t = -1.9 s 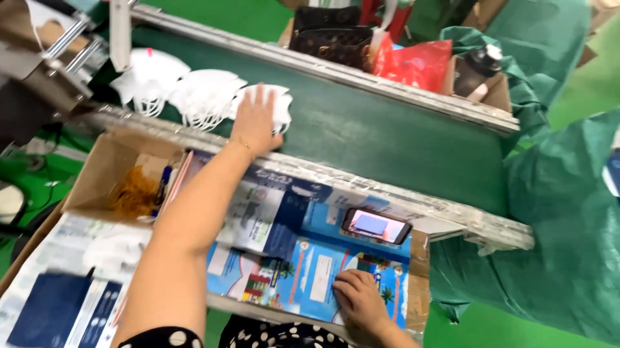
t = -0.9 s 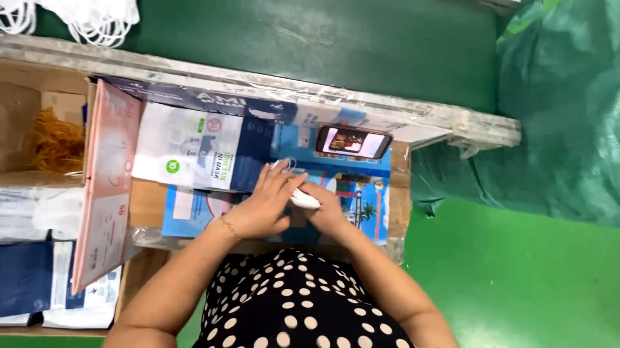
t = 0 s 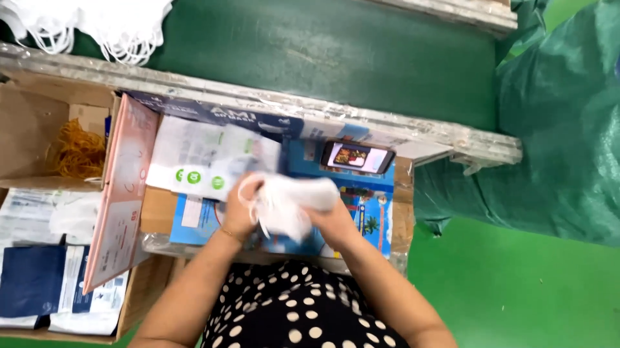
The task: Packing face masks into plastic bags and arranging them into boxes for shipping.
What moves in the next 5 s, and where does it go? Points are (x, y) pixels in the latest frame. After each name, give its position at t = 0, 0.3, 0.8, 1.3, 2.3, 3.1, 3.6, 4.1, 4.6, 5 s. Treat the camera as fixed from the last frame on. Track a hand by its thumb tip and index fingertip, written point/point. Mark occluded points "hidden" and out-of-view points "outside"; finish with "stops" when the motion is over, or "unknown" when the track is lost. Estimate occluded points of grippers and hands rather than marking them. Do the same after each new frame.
stack of white face masks: (291, 201) (304, 189) (305, 193) hidden hidden hidden hidden hidden hidden hidden
stack of white face masks: (131, 24) (131, 24) (131, 24) (131, 24) (215, 31) (327, 198) (320, 208) (319, 220) (354, 206) (317, 219)
white and navy plastic mask bag: (247, 162) (256, 177) (256, 186) (296, 212) (587, 131) hidden hidden hidden hidden hidden
white and navy plastic mask bag: (192, 155) (192, 155) (192, 155) (192, 155) (192, 155) (192, 155) (192, 155) (192, 155) (245, 159) (238, 160)
left hand: (268, 184)/(264, 180) (283, 197)/(277, 191) (287, 203)/(278, 166) (284, 196)/(283, 189) (259, 102)/(242, 56) (292, 219)/(288, 175) (300, 216)/(315, 184) (303, 230)/(321, 194) (266, 172)/(264, 155) (257, 165)/(250, 158)
right hand: (297, 218)/(296, 204) (304, 189)/(309, 181) (302, 209)/(304, 195) (298, 232)/(301, 211) (493, 201)/(485, 196) (328, 218)/(341, 191) (313, 219)/(316, 198) (310, 223)/(312, 205) (352, 225)/(344, 211) (325, 235)/(318, 217)

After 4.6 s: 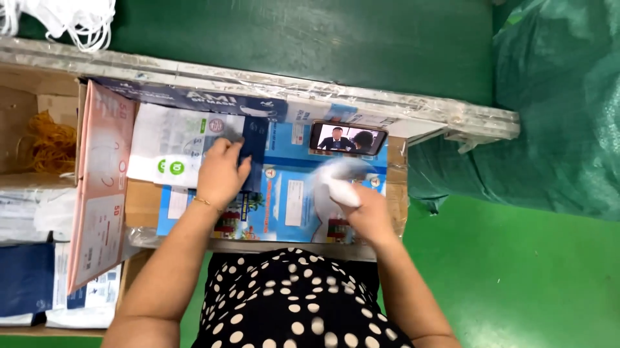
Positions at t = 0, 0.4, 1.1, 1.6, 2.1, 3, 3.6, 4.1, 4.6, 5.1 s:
stack of white face masks: (338, 188) (309, 204) (319, 180) (316, 205) hidden hidden hidden hidden hidden hidden
stack of white face masks: (82, 19) (82, 19) (82, 19) (82, 19) (82, 19) outside (313, 163) (308, 182) (310, 191) (329, 181)
white and navy plastic mask bag: (201, 148) (198, 149) (253, 172) (299, 200) (286, 217) hidden hidden hidden hidden hidden
left hand: (248, 158)/(243, 140) (238, 151)/(230, 144) (279, 197)/(271, 198) (276, 193)/(277, 188) (274, 192)/(271, 182) (168, 30)/outside (274, 186)/(276, 155) (285, 198)/(298, 160) (285, 207)/(299, 171) (226, 149)/(224, 133)
right hand: (341, 206)/(332, 192) (314, 218)/(305, 200) (285, 195)/(288, 186) (287, 222)/(281, 206) (290, 210)/(292, 191) (455, 172)/(459, 152) (320, 194)/(325, 172) (304, 199)/(299, 182) (302, 205)/(302, 182) (327, 204)/(321, 186)

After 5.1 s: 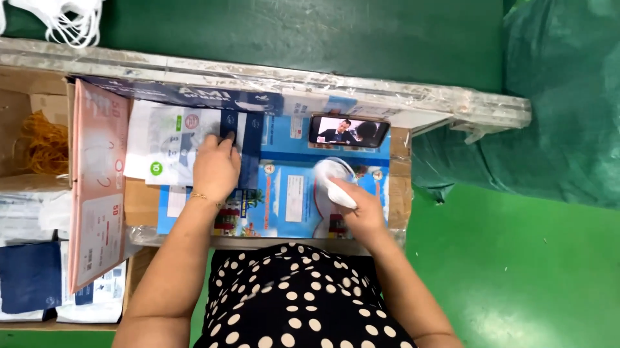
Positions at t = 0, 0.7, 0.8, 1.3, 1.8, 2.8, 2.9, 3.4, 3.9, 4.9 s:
stack of white face masks: (336, 186) (280, 232) (280, 208) (293, 192) hidden hidden hidden hidden hidden hidden
stack of white face masks: (70, 17) (70, 17) (70, 17) (70, 17) (70, 17) (70, 17) (70, 17) (70, 17) outside (303, 189)
white and navy plastic mask bag: (197, 146) (203, 151) (230, 158) (241, 174) (287, 218) (292, 217) (293, 218) (313, 219) hidden hidden
left hand: (234, 150)/(233, 134) (243, 155)/(235, 157) (263, 183)/(255, 179) (274, 198)/(267, 199) (278, 202)/(277, 200) (283, 212)/(282, 204) (281, 210)/(282, 203) (279, 204)/(282, 192) (200, 47)/outside (274, 206)/(262, 161)
right hand: (335, 206)/(330, 188) (295, 224)/(294, 204) (286, 217)/(288, 195) (282, 211)/(281, 194) (289, 230)/(291, 225) (300, 218)/(303, 215) (304, 220)/(309, 217) (356, 221)/(355, 211) (358, 193)/(355, 186) (317, 201)/(321, 185)

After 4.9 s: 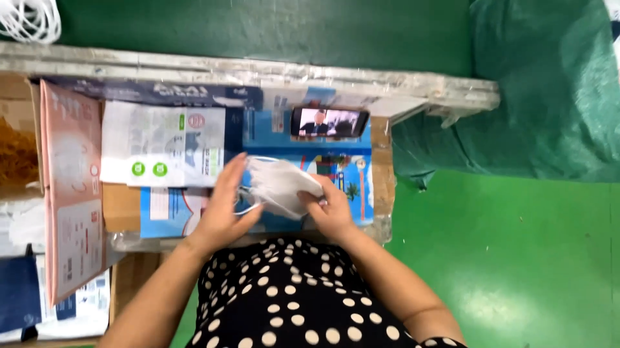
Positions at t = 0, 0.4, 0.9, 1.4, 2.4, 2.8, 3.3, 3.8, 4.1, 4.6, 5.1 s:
stack of white face masks: (281, 187) (285, 186) (292, 178) (276, 176) (281, 185) (290, 188) (288, 192) (289, 206) (306, 180) (288, 191) (254, 190)
white and navy plastic mask bag: (179, 146) (179, 146) (179, 146) (179, 146) (179, 146) (179, 146) (179, 146) (179, 146) (172, 147) (171, 146) (187, 175)
left hand: (254, 206)/(237, 161) (265, 198)/(252, 164) (250, 209)/(251, 197) (252, 174)/(252, 175) (265, 212)/(263, 157) (268, 228)/(270, 168) (269, 207)/(279, 169) (240, 193)/(249, 167) (230, 161)/(224, 141) (224, 151)/(218, 144) (250, 194)/(241, 187)
right hand: (298, 197)/(300, 181) (299, 190)/(302, 177) (305, 184)/(308, 170) (290, 177)/(291, 162) (286, 199)/(282, 174) (291, 196)/(285, 181) (274, 214)/(276, 182) (306, 221)/(289, 209) (308, 198)/(301, 181) (299, 204)/(289, 184) (262, 199)/(270, 171)

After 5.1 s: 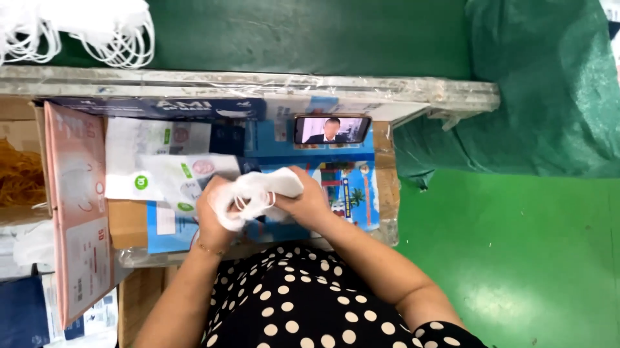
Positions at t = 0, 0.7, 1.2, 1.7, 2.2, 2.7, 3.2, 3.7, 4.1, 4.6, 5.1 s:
stack of white face masks: (259, 193) (288, 171) (285, 198) hidden hidden hidden hidden hidden hidden hidden hidden
stack of white face masks: (111, 27) (111, 27) (111, 27) (111, 27) (111, 27) (111, 27) outside (265, 182) (268, 184) (281, 194) (301, 186)
white and navy plastic mask bag: (192, 180) (236, 175) (267, 207) (262, 207) (280, 218) (372, 124) hidden hidden hidden hidden hidden
left hand: (254, 198)/(245, 191) (266, 199)/(254, 197) (267, 193)/(261, 177) (256, 186)/(256, 183) (272, 212)/(271, 204) (219, 146)/(205, 120) (127, 12)/outside (258, 198)/(263, 183) (252, 199)/(238, 166) (267, 210)/(261, 162) (248, 192)/(254, 166)
right hand: (265, 202)/(273, 175) (279, 184)/(285, 171) (281, 216)/(277, 205) (286, 221)/(281, 208) (285, 209)/(284, 203) (388, 160)/(387, 153) (361, 175)/(356, 167) (279, 203)/(302, 147) (294, 198)/(305, 164) (290, 208)/(284, 191) (310, 198)/(308, 184)

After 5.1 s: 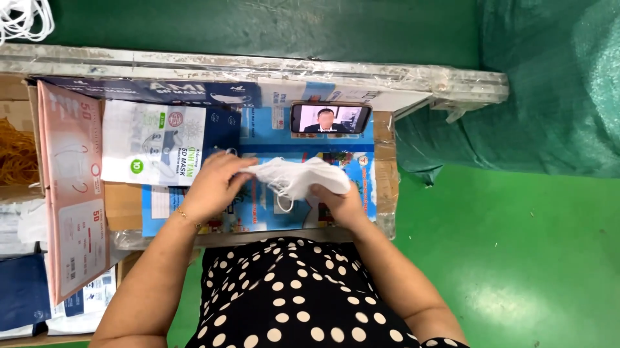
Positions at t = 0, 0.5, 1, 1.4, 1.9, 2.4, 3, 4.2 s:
stack of white face masks: (302, 178) (289, 199) (285, 178) (304, 197) (283, 182) (276, 159) hidden hidden
white and navy plastic mask bag: (169, 144) (169, 144) (169, 144) (169, 144) (178, 146) (206, 150) (258, 201) (263, 192)
left hand: (249, 182)/(256, 156) (265, 187)/(271, 182) (271, 200)/(280, 157) (237, 174)/(241, 151) (207, 145)/(201, 140) (250, 184)/(239, 182) (256, 184)/(255, 179) (249, 156)/(244, 142)
right hand: (312, 190)/(311, 176) (303, 212)/(299, 194) (284, 198)/(287, 161) (304, 199)/(301, 185) (299, 192)/(288, 178) (266, 170)/(270, 157) (278, 206)/(272, 198) (343, 167)/(342, 164)

